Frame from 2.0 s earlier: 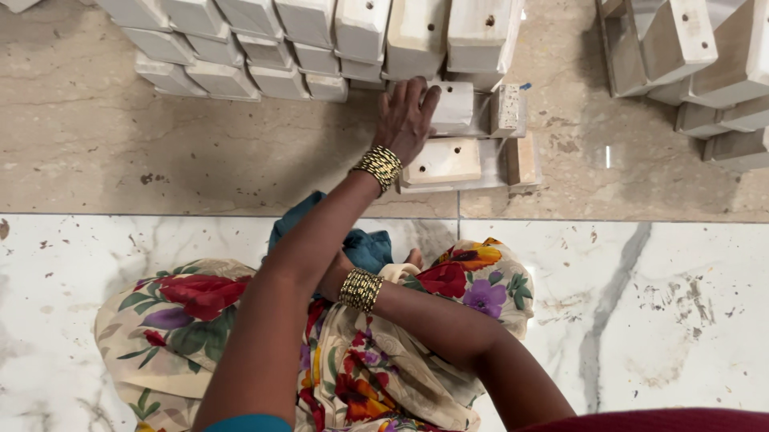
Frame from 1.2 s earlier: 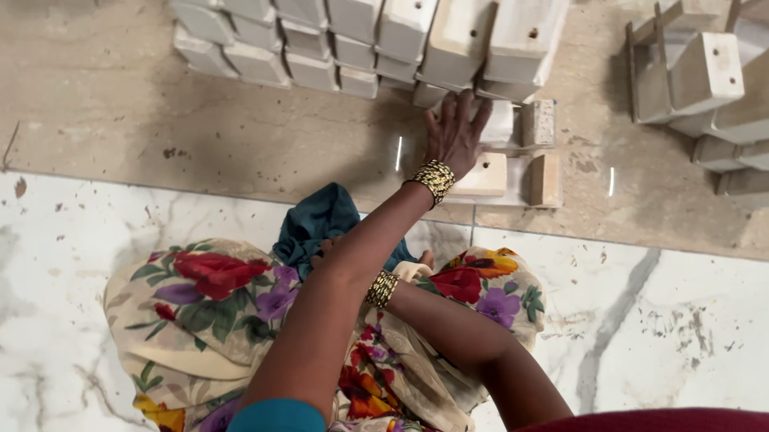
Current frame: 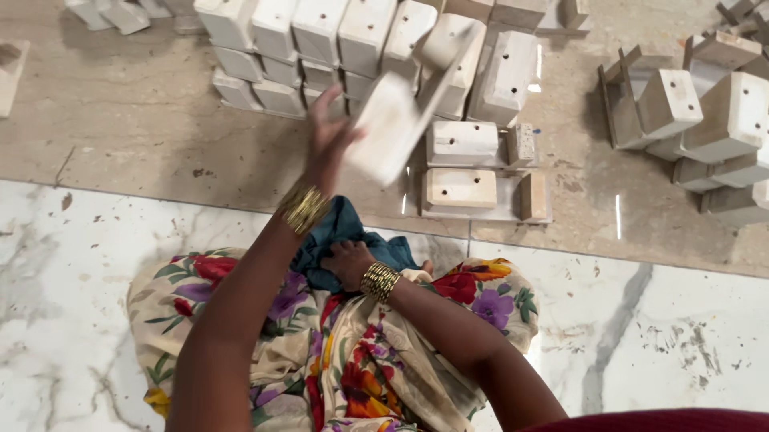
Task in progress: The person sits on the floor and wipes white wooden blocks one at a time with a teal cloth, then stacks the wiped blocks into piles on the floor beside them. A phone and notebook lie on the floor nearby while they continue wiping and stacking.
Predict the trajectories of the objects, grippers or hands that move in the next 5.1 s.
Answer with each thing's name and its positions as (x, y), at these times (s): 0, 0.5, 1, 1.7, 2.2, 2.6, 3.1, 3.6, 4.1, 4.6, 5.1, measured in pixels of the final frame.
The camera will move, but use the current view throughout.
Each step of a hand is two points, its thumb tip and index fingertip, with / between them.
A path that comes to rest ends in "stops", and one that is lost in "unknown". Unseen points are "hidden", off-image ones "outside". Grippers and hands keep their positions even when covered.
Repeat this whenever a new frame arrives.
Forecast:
teal cloth: (348, 240) (346, 244) (331, 167) (353, 208) (379, 224) (358, 259) (329, 236) (326, 235) (323, 236) (320, 236) (344, 241)
white wooden block: (396, 120) (266, 201) (279, 205) (293, 220) (286, 208) (383, 194) (477, 177) (475, 173) (480, 169) stops
left hand: (362, 129)/(338, 88) (281, 228)/(244, 186) (309, 232)/(271, 177) (312, 240)/(284, 189) (299, 234)/(263, 200) (366, 233)/(345, 182) (465, 207)/(454, 147) (441, 136)/(433, 124) (425, 152)/(428, 144) (432, 147)/(429, 139) (423, 71)/(399, 39)
right hand: (343, 285)/(323, 266) (365, 266)/(341, 242) (326, 192)/(303, 163) (373, 237)/(354, 219) (373, 263)/(354, 249) (330, 289)/(316, 280) (316, 296)/(311, 278) (329, 300)/(319, 280) (322, 301)/(312, 283) (319, 301)/(309, 281) (330, 284)/(315, 265)

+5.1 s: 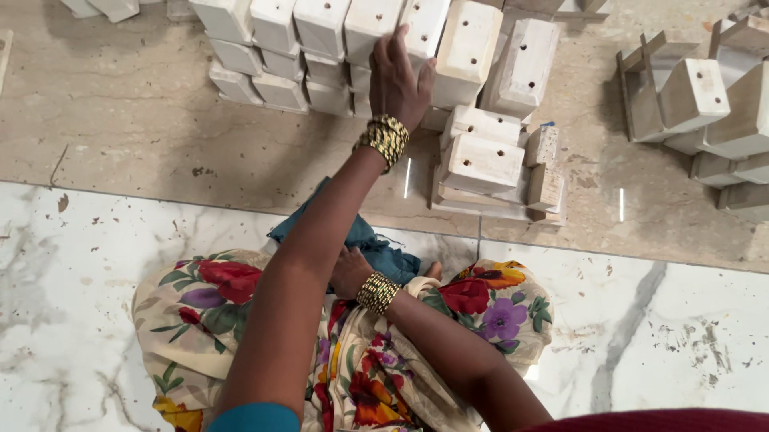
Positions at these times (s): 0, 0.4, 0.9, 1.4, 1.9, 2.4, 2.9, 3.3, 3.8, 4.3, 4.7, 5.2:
teal cloth: (348, 238) (327, 229) (321, 230) (321, 220) (320, 226) (327, 226) (323, 226) (322, 229) (323, 228) (322, 227) (322, 227) (338, 217)
white wooden block: (525, 65) (525, 65) (525, 65) (554, 68) (490, 187) (514, 252) (493, 241) (501, 246) (501, 246) (485, 234) (508, 234) (485, 236)
left hand: (433, 63)/(407, 28) (481, 112)/(473, 72) (541, 108)/(514, 26) (531, 103)/(507, 51) (449, 241)/(445, 167) (464, 273)/(514, 230) (474, 242)/(500, 220) (547, 200)/(556, 178) (539, 210)/(558, 185) (456, 206)/(423, 210) (477, 211)/(455, 207) (320, 182)/(318, 166)
right hand: (335, 282)/(319, 262) (326, 282)/(307, 260) (339, 302)/(315, 275) (324, 292)/(308, 273) (317, 281)/(309, 265) (316, 288)/(315, 273) (312, 287)/(311, 273) (324, 280)/(312, 272) (325, 287)/(311, 273) (313, 280)/(305, 269) (316, 279)/(305, 266) (335, 246)/(312, 219)

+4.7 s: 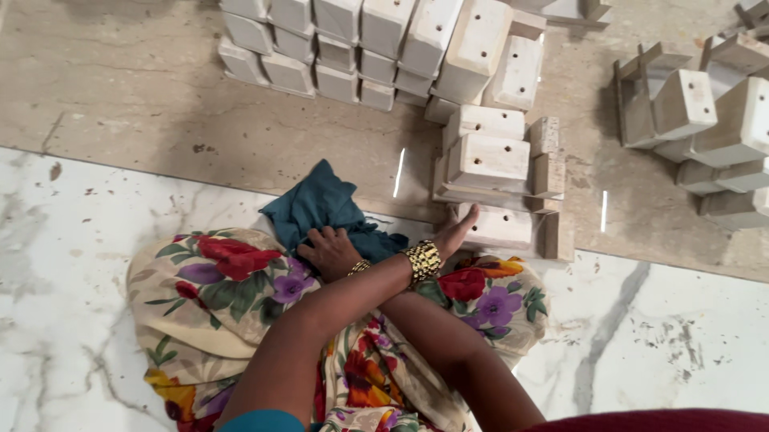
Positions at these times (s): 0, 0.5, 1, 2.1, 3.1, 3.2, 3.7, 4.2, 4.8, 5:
teal cloth: (321, 212) (339, 203) (355, 162) (232, 159) (284, 182) (292, 151) (410, 238) (363, 165) (358, 156) (392, 189)
white wooden block: outside outside outside outside (251, 208) (251, 208) (274, 202) (271, 173) (285, 173) (292, 171)
left hand: (475, 205)/(453, 201) (325, 165)/(322, 150) (241, 148)/(257, 150) (170, 149)/(210, 134) (255, 155)/(299, 161) (259, 151)/(298, 153) (347, 195)/(301, 160) (312, 206)/(292, 160) (318, 197)/(306, 157) (318, 200)/(302, 157)
right hand: (312, 263)/(303, 250) (335, 231)/(313, 203) (315, 198)/(328, 155) outside (278, 189)/(260, 157) (304, 163)/(286, 133) (428, 241)/(411, 208) (362, 188)/(356, 144) (349, 185)/(349, 175) (387, 221)/(388, 212)

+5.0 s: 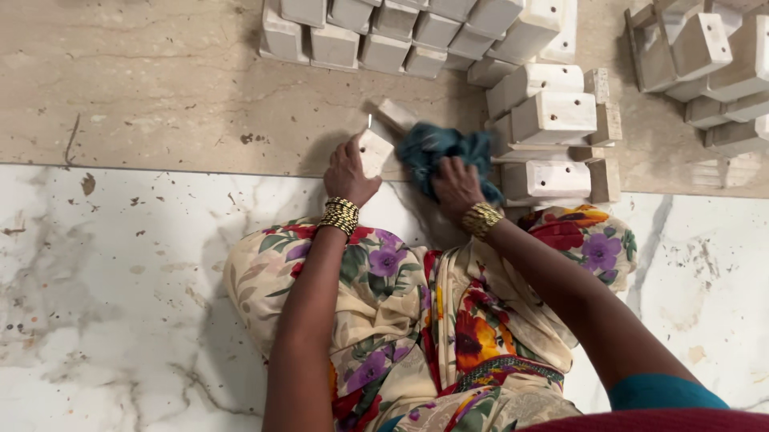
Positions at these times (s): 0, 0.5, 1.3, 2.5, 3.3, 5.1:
teal cloth: (442, 156) (392, 203) (387, 206) (379, 207) (383, 208) (374, 205)
white wooden block: (376, 146) (356, 151) (596, 156) (576, 153) stops
left hand: (374, 177)/(357, 134) (354, 180)/(318, 154) (561, 197)/(566, 139) (535, 95)/(500, 80) (502, 165)/(497, 172) unknown
right hand: (441, 188)/(439, 180) (414, 246)/(388, 223) (396, 245)/(374, 231) (392, 261)/(368, 233) (384, 246)/(371, 234) (389, 254)/(360, 234)

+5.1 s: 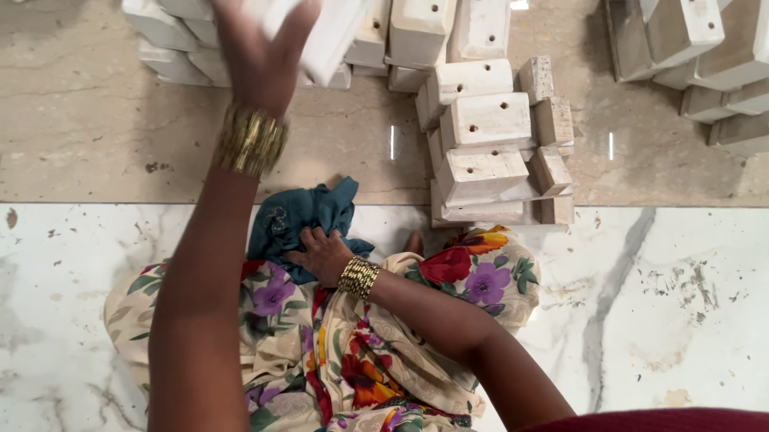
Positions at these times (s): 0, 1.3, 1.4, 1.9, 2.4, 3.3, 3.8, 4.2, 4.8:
teal cloth: (300, 222) (309, 124) (320, 142) (351, 191) (335, 189) (378, 206) (340, 216) (321, 199) (325, 221)
white wooden block: hidden (283, 185) (285, 184) (174, 163) (161, 127) (150, 93) stops
right hand: (317, 273)/(284, 253) (307, 170)/(299, 153) (325, 191)/(318, 175) (371, 239)/(335, 212) (358, 239)/(317, 212) (368, 158)/(374, 146) (347, 157)/(344, 146) (312, 197)/(314, 142) (330, 209)/(311, 166)

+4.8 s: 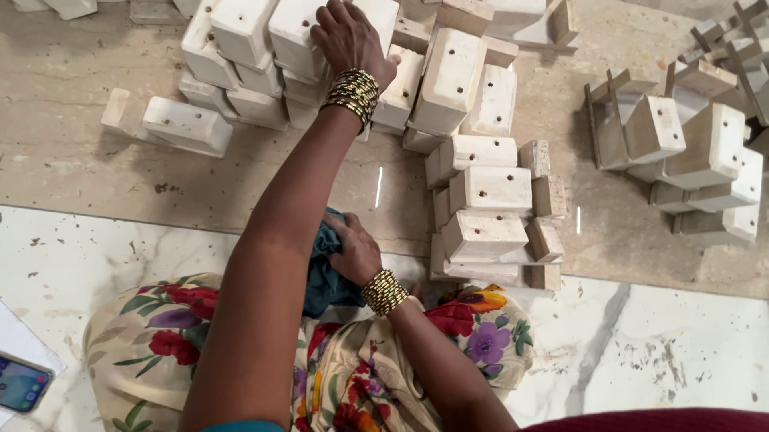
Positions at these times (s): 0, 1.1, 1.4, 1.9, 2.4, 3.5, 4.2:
teal cloth: (327, 266) (351, 241) (350, 239) (389, 275) (342, 227) (359, 263) (354, 264)
white wooden block: (370, 30) (283, 242) (284, 238) (279, 234) (285, 235) (140, 195) (144, 149)
left hand: (393, 52)/(341, 1) (296, 265)/(271, 221) (304, 259)/(279, 218) (304, 253)/(264, 210) (307, 253)/(279, 215) (194, 189)/(125, 207) (193, 153)/(142, 155)
right hand: (333, 254)/(322, 211) (357, 248)/(349, 205) (320, 241)/(314, 215) (398, 272)/(388, 245) (310, 198)/(332, 182) (346, 273)/(350, 236) (340, 276)/(343, 239)

